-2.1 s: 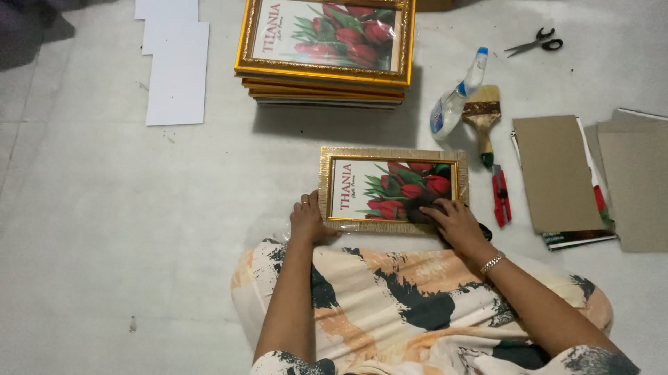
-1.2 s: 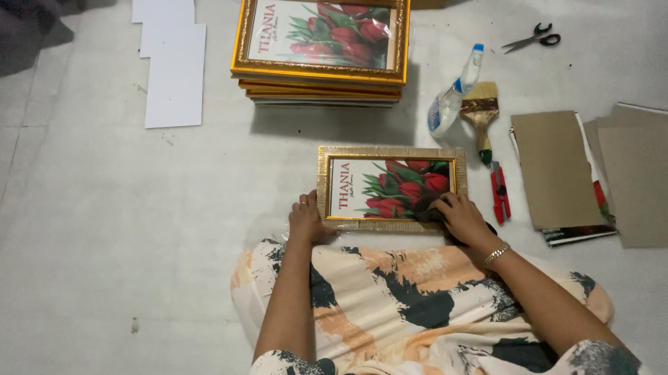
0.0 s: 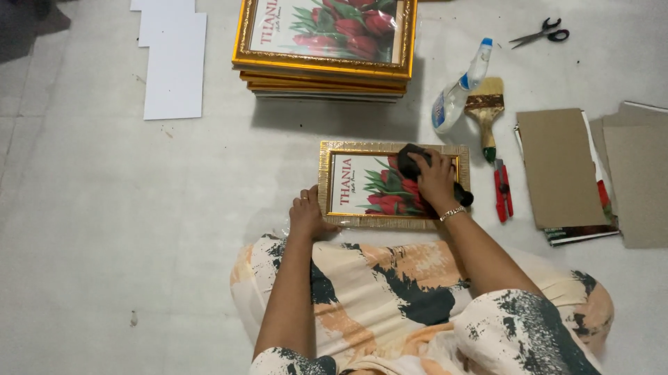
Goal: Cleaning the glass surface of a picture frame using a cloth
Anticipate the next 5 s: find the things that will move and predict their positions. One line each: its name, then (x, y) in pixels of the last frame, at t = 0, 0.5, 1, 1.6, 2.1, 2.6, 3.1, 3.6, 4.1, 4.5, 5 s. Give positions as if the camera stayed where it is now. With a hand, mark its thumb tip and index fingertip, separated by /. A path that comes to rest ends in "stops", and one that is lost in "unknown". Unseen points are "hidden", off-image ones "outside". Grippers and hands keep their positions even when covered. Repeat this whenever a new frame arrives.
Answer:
black cleaning cloth: (413, 162) (389, 180) (360, 209) (350, 196) (348, 164) (340, 210) (352, 163) (438, 164) (341, 178) (417, 185) (357, 185)
right hand: (422, 175)/(410, 154) (399, 186)/(384, 177) (370, 221)/(353, 211) (363, 208)/(342, 193) (354, 167)/(342, 157) (356, 214)/(339, 208) (360, 175)/(348, 155) (433, 177)/(438, 157) (348, 196)/(335, 174) (430, 200)/(417, 180) (364, 202)/(350, 181)

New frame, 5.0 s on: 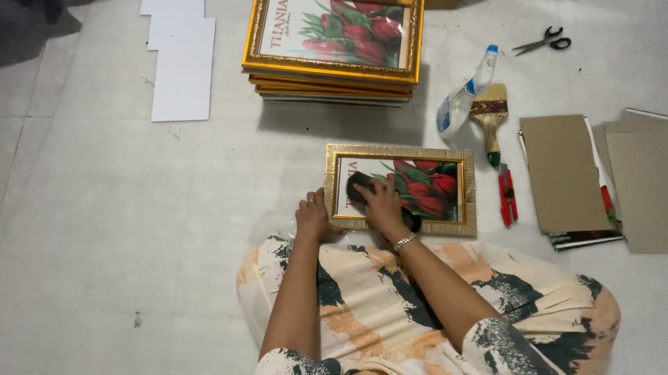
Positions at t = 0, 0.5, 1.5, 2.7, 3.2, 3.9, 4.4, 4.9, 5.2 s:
black cleaning cloth: (361, 189) (419, 207) (408, 215) (409, 169) (376, 191) (349, 201) (345, 192) (348, 166) (380, 167)
right hand: (368, 205)/(355, 184) (435, 214)/(418, 203) (424, 226)/(409, 214) (416, 181)/(407, 160) (385, 196)/(369, 187) (355, 209)/(345, 197) (351, 207)/(337, 188) (350, 177)/(341, 159) (382, 181)/(377, 160)

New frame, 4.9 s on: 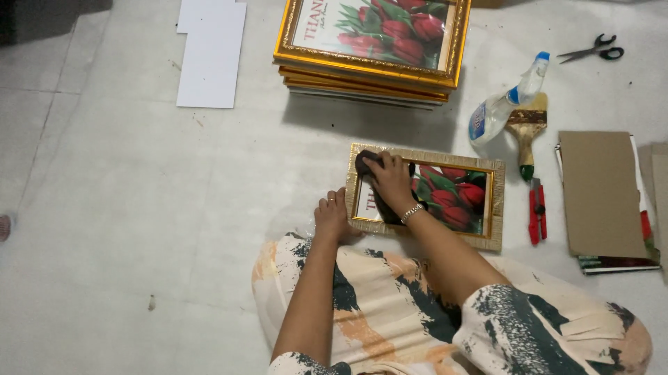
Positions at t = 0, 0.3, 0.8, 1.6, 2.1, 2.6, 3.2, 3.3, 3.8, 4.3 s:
black cleaning cloth: (371, 168) (404, 171) (440, 176) (471, 199) (364, 192) (464, 216) (360, 210) (375, 213) (449, 217) (368, 203)
right hand: (372, 179)/(364, 159) (405, 185)/(401, 163) (430, 187)/(440, 168) (468, 211)/(469, 190) (359, 205)/(356, 195) (471, 225)/(465, 215) (370, 222)/(359, 211) (387, 225)/(376, 215) (454, 224)/(449, 210) (377, 216)/(365, 202)

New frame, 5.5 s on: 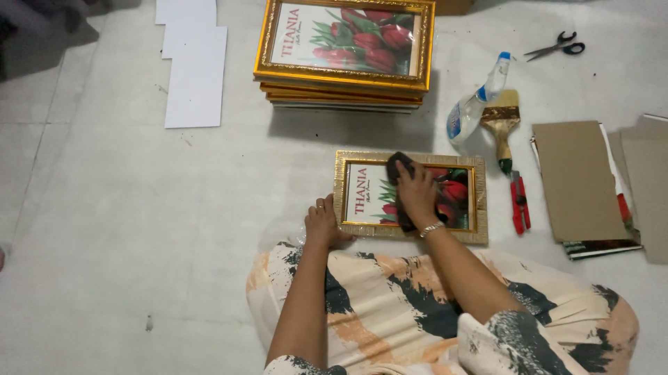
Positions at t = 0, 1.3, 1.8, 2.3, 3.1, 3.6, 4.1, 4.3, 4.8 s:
black cleaning cloth: (400, 172) (451, 181) (358, 207) (375, 207) (336, 220) (360, 198) (386, 213) (432, 219) (349, 199)
left hand: (353, 240)/(330, 196) (352, 242)/(329, 196) (338, 209)/(330, 189) (397, 204)/(408, 186) (365, 209)/(367, 191) (371, 212)/(368, 190) (399, 211)/(403, 193) (453, 219)/(464, 205) (368, 194)/(355, 178)
right hand: (399, 180)/(397, 162) (447, 189)/(449, 171) (353, 202)/(352, 181) (482, 219)/(480, 206) (338, 206)/(342, 202) (298, 206)/(295, 204) (486, 217)/(487, 212) (473, 206)/(478, 200) (466, 201)/(479, 192)

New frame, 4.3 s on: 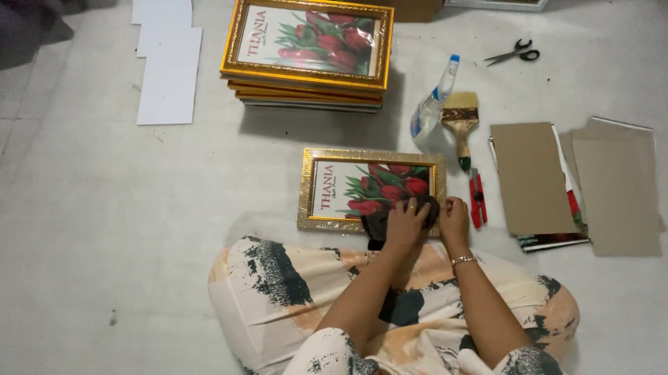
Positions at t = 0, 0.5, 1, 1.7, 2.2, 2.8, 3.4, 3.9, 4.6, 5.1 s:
black cleaning cloth: (402, 218) (322, 197) (377, 202) (407, 199) (317, 186) (321, 199) (352, 208) (378, 209) (399, 206) (400, 189)
left hand: (422, 218)/(431, 204) (340, 193)/(328, 177) (395, 192)/(400, 174) (430, 190)/(435, 171) (332, 179)/(326, 158) (336, 194)/(343, 175) (374, 211)/(385, 195) (396, 206)/(407, 189) (417, 203)/(432, 188) (428, 176)/(431, 162)

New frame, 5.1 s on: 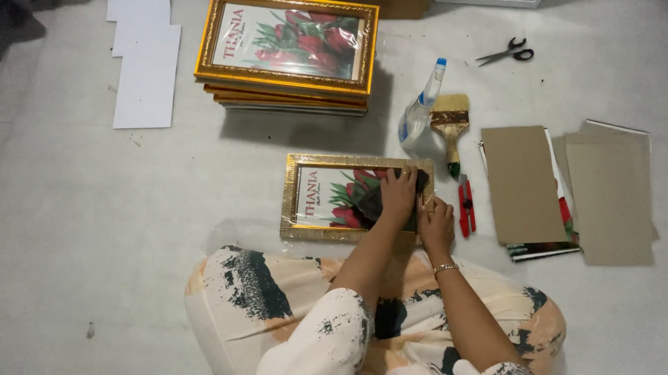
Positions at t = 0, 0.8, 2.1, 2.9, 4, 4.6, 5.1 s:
black cleaning cloth: (383, 196) (363, 189) (326, 194) (304, 186) (311, 203) (336, 186) (368, 219)
left hand: (411, 182)/(414, 168) (383, 192)/(398, 176) (340, 187)/(351, 172) (316, 179)/(324, 160) (327, 196)/(337, 180) (352, 178)/(360, 157) (388, 220)/(399, 207)
right hand: (423, 208)/(433, 199) (435, 212)/(433, 200) (404, 215)/(440, 197) (416, 207)/(440, 196) (416, 209)/(440, 198) (417, 209)/(440, 197) (422, 206)/(440, 199)

